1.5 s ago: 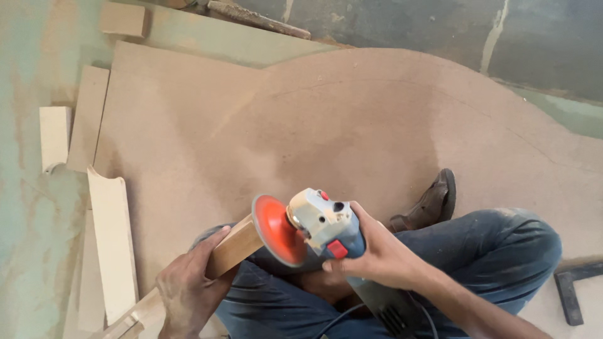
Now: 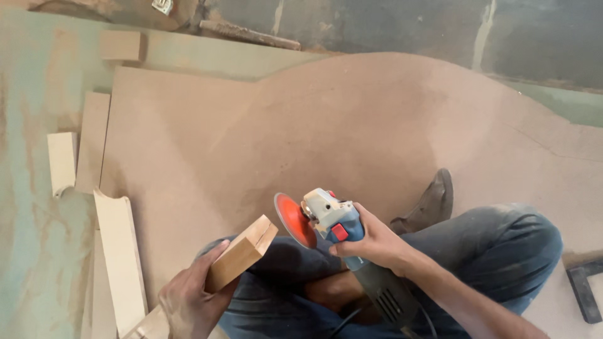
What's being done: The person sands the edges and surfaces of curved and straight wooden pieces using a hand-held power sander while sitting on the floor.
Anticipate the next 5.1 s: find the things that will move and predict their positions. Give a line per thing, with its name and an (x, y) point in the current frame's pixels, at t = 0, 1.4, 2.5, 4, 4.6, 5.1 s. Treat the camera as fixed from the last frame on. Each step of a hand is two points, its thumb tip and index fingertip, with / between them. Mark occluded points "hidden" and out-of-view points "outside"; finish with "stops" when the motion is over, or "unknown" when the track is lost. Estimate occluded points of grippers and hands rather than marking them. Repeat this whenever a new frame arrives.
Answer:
blue angle grinder with orange sanding disc: (345, 234) (344, 244) (352, 239) (345, 246) (345, 243) (390, 229)
long curved wooden piece: (153, 325) (152, 326) (150, 327) (158, 325) (162, 325) outside
left hand: (237, 270)/(222, 240) (236, 269)/(224, 239) (240, 266)/(222, 237) (239, 266)/(224, 239) (246, 261)/(228, 239) (272, 247)/(265, 235)
right hand: (333, 250)/(333, 210) (333, 262)/(330, 218) (336, 243)/(337, 215) (334, 268)/(330, 224) (334, 264)/(332, 218) (374, 243)/(373, 207)

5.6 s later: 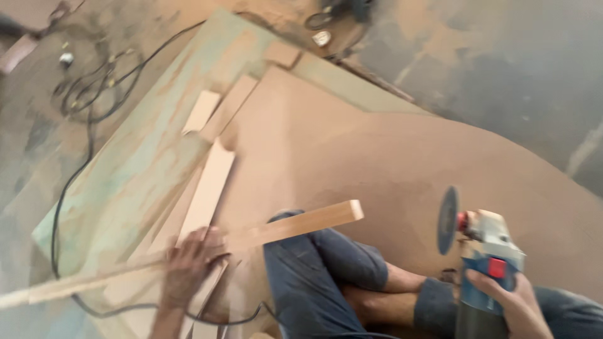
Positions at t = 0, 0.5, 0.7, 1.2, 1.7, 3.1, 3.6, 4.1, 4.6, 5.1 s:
blue angle grinder with orange sanding disc: (490, 275) (570, 290) outside outside outside (551, 254) (485, 221) (404, 175) (462, 169) (411, 188)
long curved wooden piece: (132, 271) (123, 262) (138, 213) (200, 192) (205, 194) (252, 201) (248, 207) (249, 202) (260, 199) (264, 198)
left hand: (226, 255)/(212, 226) (163, 268)/(169, 232) (193, 218)/(205, 180) (255, 190)/(261, 155) (239, 183)/(242, 160) (310, 174)/(317, 150) (321, 185)/(320, 175) (320, 187)/(323, 176) (326, 182)/(327, 176) (329, 182)/(329, 176)
right hand: (473, 275)/(474, 268) (532, 285)/(539, 259) (559, 299)/(579, 276) (584, 309)/outside (579, 305)/(596, 281) (513, 245)/(544, 229) (452, 226)/(495, 192) (388, 186)/(414, 146) (443, 179)/(480, 150) (402, 199)/(428, 159)

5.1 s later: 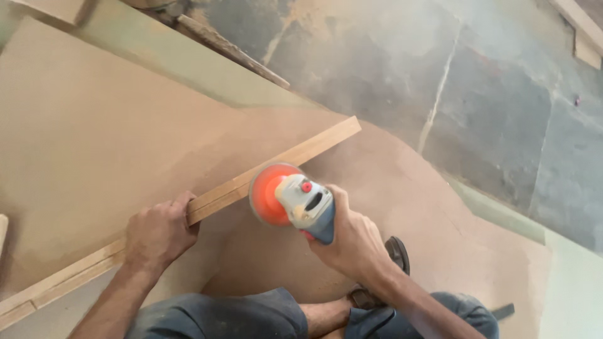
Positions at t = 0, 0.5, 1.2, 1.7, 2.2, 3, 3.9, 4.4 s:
blue angle grinder with orange sanding disc: (318, 221) (355, 201) (405, 161) (341, 195) (406, 158) (398, 156) (365, 174) (337, 184)
long curved wooden piece: (71, 278) (71, 276) (79, 274) (102, 257) (94, 264) (88, 261) (67, 272) (78, 264)
right hand: (310, 235)/(330, 185) (342, 213)/(367, 175) (388, 165)/(417, 140) (332, 204)/(355, 166) (391, 167)/(417, 144) (384, 168)/(412, 144) (353, 185)/(381, 155) (328, 198)/(350, 168)

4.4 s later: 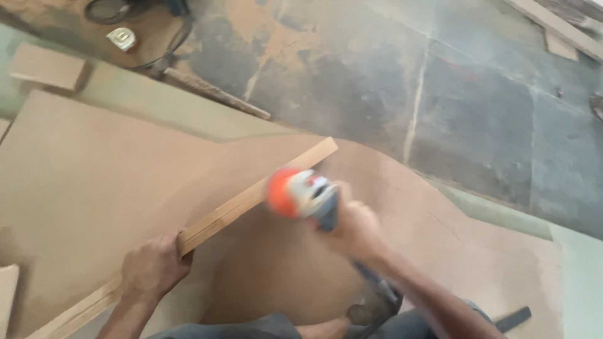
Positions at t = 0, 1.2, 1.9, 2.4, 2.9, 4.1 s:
blue angle grinder with orange sanding disc: (322, 209) hidden hidden hidden (436, 253) outside
long curved wooden piece: (85, 311) (76, 294) (145, 266) (220, 252) (319, 204) (370, 193)
left hand: (188, 245)/(182, 235) (249, 185)/(245, 170) outside outside outside (218, 329)/(194, 307)

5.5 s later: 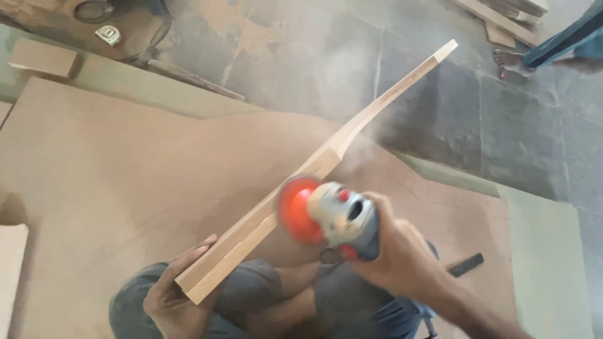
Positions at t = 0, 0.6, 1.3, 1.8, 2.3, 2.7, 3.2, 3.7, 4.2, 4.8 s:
blue angle grinder with orange sanding disc: (360, 235) (402, 197) (327, 295) (358, 257) (329, 292) (337, 283) (388, 233) (335, 293) (384, 245) (334, 295)
long curved wooden piece: (366, 117) (362, 120) (349, 131) (353, 128) (353, 126) (363, 122) (361, 126) (354, 122) (358, 128) (351, 127)
left hand: (228, 267)/(205, 247) (228, 260)/(207, 239) (238, 255)/(219, 233) (240, 256)/(218, 235) (238, 256)/(219, 235) (238, 252)/(222, 231) (249, 256)/(229, 236) stops
right hand: (345, 252)/(360, 192) (382, 212)/(403, 169) (313, 313)/(324, 235) (339, 275)/(353, 208) (317, 313)/(328, 234) (323, 303)/(336, 225) (366, 248)/(385, 196) (319, 313)/(331, 238) (358, 257)/(379, 199) (321, 315)/(333, 240)

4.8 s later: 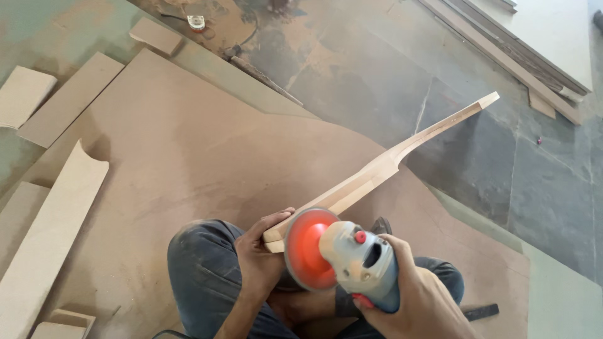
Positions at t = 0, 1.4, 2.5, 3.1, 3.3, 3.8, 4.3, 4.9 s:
blue angle grinder with orange sanding disc: (375, 282) (388, 269) (341, 287) (437, 214) (438, 235) (365, 288) (430, 216) (455, 244)
long curved wooden piece: (417, 139) (427, 137) (428, 137) (430, 140) (422, 142) (417, 146) (427, 142) (382, 166)
left hand: (298, 233)/(287, 211) (291, 242)/(276, 222) (277, 243)/(271, 225) (286, 254)/(271, 231) (289, 248)/(273, 226) (288, 240)/(279, 220) (289, 253)/(273, 230) (200, 297)/(159, 263)
right hand: (360, 297)/(381, 234) (378, 279)/(398, 224) (355, 298)/(359, 247) (421, 227)/(445, 199) (417, 245)/(442, 211) (357, 304)/(369, 237) (414, 230)/(433, 193) (433, 252)/(453, 225)

